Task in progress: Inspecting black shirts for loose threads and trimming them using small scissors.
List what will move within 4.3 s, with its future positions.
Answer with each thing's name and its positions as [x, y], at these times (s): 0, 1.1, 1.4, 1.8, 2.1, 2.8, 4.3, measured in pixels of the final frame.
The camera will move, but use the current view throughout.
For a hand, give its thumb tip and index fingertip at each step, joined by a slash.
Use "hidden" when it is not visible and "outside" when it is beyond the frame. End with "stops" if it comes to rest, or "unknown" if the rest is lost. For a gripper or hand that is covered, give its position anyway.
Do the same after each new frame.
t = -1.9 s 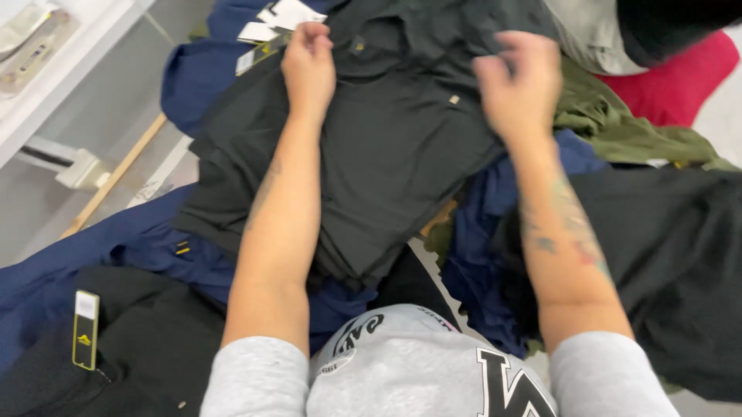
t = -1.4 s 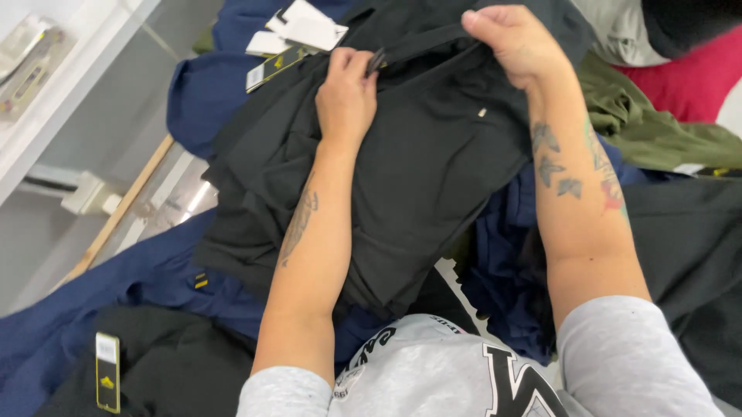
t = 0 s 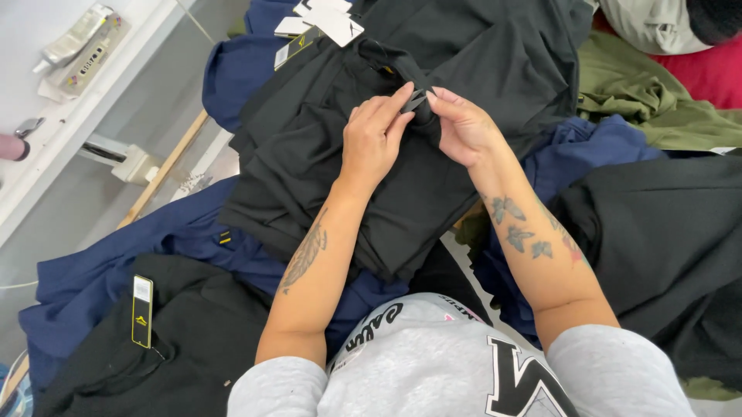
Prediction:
small thread snips: [413, 101] [394, 107] [379, 91] [387, 98] [391, 102] [402, 112] [402, 110]
black T-shirt: [429, 133] [403, 124] [399, 133] [411, 118] [411, 119] [409, 126] [410, 125]
left hand: [411, 112]/[411, 87] [410, 106]/[408, 97] [399, 99]/[396, 93] [403, 109]/[405, 99] [402, 111]/[396, 104] [401, 121]/[397, 111] [402, 120]/[400, 108]
right hand: [427, 98]/[418, 91] [422, 98]/[427, 88] [403, 112]/[408, 97] [412, 111]/[411, 98] [412, 107]/[411, 99] [414, 110]/[410, 103] [410, 113]/[409, 104]

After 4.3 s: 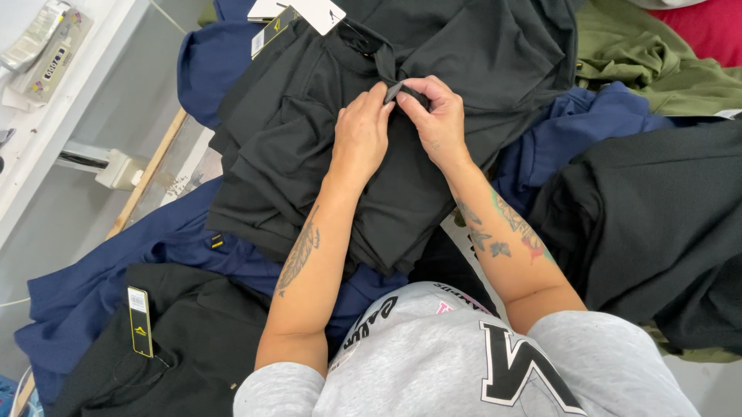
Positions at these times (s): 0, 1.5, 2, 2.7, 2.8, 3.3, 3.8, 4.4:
small thread snips: [391, 94] [396, 101] [395, 97] [399, 100] [398, 96] [392, 95] [394, 96] [387, 200]
left hand: [391, 105]/[389, 92] [392, 113]/[391, 103] [390, 109]/[390, 101] [394, 110]/[394, 103] [394, 107]/[394, 101] [389, 107]/[388, 95] [389, 107]/[389, 98] [405, 211]/[393, 171]
right hand: [399, 96]/[397, 87] [402, 95]/[395, 84] [401, 97]/[396, 82] [405, 105]/[396, 80] [404, 104]/[396, 79] [406, 100]/[400, 77] [403, 101]/[398, 80] [483, 73]/[518, 38]

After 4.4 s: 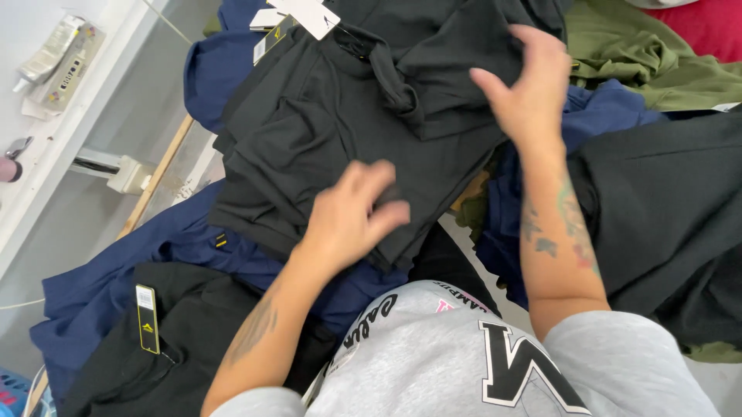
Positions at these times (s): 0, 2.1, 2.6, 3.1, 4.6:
small thread snips: [383, 199] [339, 41] [270, 52] [285, 59] hidden
black T-shirt: [400, 110] [726, 247] [665, 244] stops
black T-shirt: hidden [396, 127] [396, 127] [387, 130] [402, 141]
left hand: [400, 209]/[388, 170] [354, 61]/[357, 68] [280, 56]/[284, 53] [301, 65]/[290, 55] [377, 149]/[378, 131]
right hand: [474, 74]/[507, 39] outside unknown

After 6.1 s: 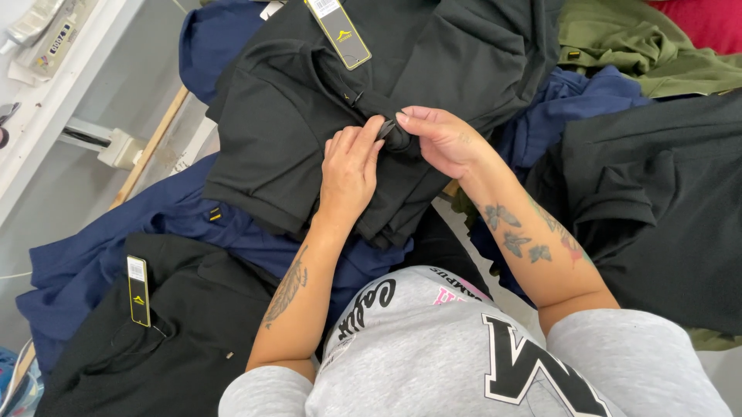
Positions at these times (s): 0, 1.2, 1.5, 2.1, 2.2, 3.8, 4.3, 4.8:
small thread snips: [384, 130] hidden hidden [380, 150] [378, 147] [386, 213] [510, 245] outside
black T-shirt: [388, 110] [384, 108] [381, 111] [382, 113] [377, 113] [391, 114] [578, 166] outside
left hand: [380, 140]/[381, 115] [376, 120]/[376, 108] [367, 112]/[374, 100] [384, 151]/[401, 148] [384, 151]/[401, 146] [367, 221]/[370, 213] unknown
right hand: [402, 118]/[395, 121] [389, 115]/[391, 109] [395, 126]/[392, 122] [398, 114]/[396, 119] [398, 116]/[397, 123] [515, 100]/[537, 103] unknown

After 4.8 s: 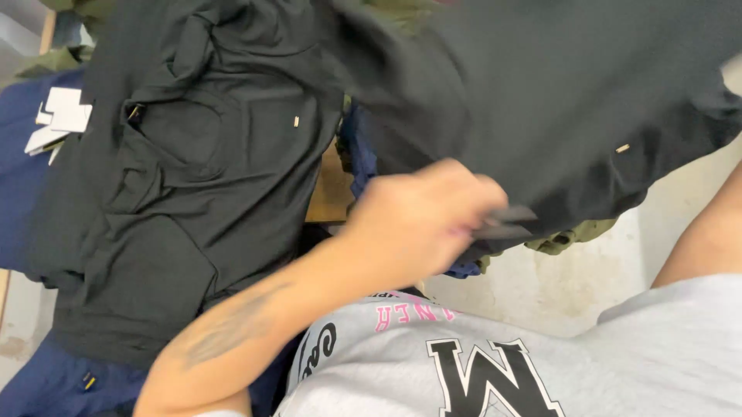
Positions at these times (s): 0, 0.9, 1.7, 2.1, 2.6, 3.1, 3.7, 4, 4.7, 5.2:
small thread snips: [499, 224] hidden [123, 143] [118, 139] [114, 137] [196, 197] [194, 207] [214, 197] [221, 194] [223, 200]
black T-shirt: [545, 122] [454, 162] stops
black T-shirt: [215, 162] [215, 162] [242, 166] [243, 166] [230, 184] [233, 185] [225, 186] [218, 187] stops
left hand: [445, 231]/[488, 208] [101, 145]/[93, 140] [128, 145]/[136, 135] [126, 145]/[133, 135] [139, 138]/[110, 128] [217, 192]/[210, 183] [219, 205]/[206, 201] [223, 204]/[220, 199] [228, 201]/[223, 197] [221, 211]/[220, 208]
right hand: outside/[657, 10] [211, 111]/[196, 73] [225, 66]/[228, 92] [230, 82]/[233, 102] [237, 131]/[234, 137] [244, 169]/[239, 171] [214, 202]/[212, 193] [225, 197]/[222, 193] [233, 196]/[231, 189] [231, 198]/[232, 198]

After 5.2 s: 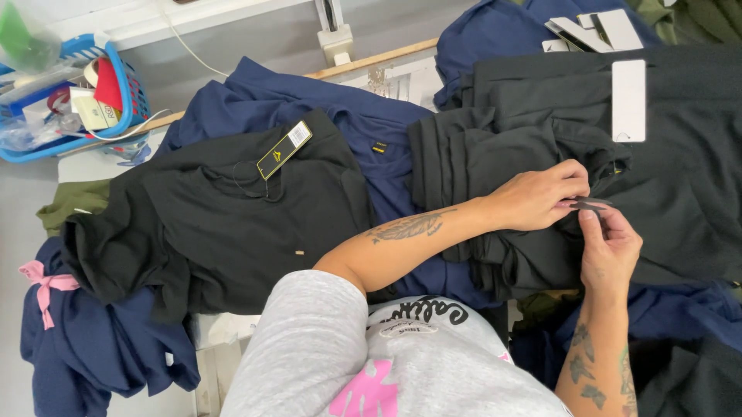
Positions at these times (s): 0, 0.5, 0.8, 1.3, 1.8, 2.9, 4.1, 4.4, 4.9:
small thread snips: [586, 204] [578, 200] [576, 196] [559, 201] [569, 205] [572, 206] [580, 213] [578, 228] [578, 224]
black T-shirt: [591, 191] [590, 191] [607, 189] [603, 205] [597, 203] [600, 203] [598, 190] stops
left hand: [568, 203]/[573, 203] [570, 203]/[581, 194] [576, 207]/[592, 185] [549, 205]/[567, 193] [558, 205]/[576, 197] [564, 206]/[576, 200] [566, 202]/[575, 200] [561, 190]/[562, 207] [556, 188]/[561, 203]
right hand: [586, 209]/[582, 207] [581, 208]/[583, 202] [570, 207]/[578, 201] [567, 210]/[573, 203] [566, 212]/[572, 203] [565, 208]/[571, 202] [567, 207]/[572, 202] [569, 216]/[570, 209] [563, 211]/[568, 204]

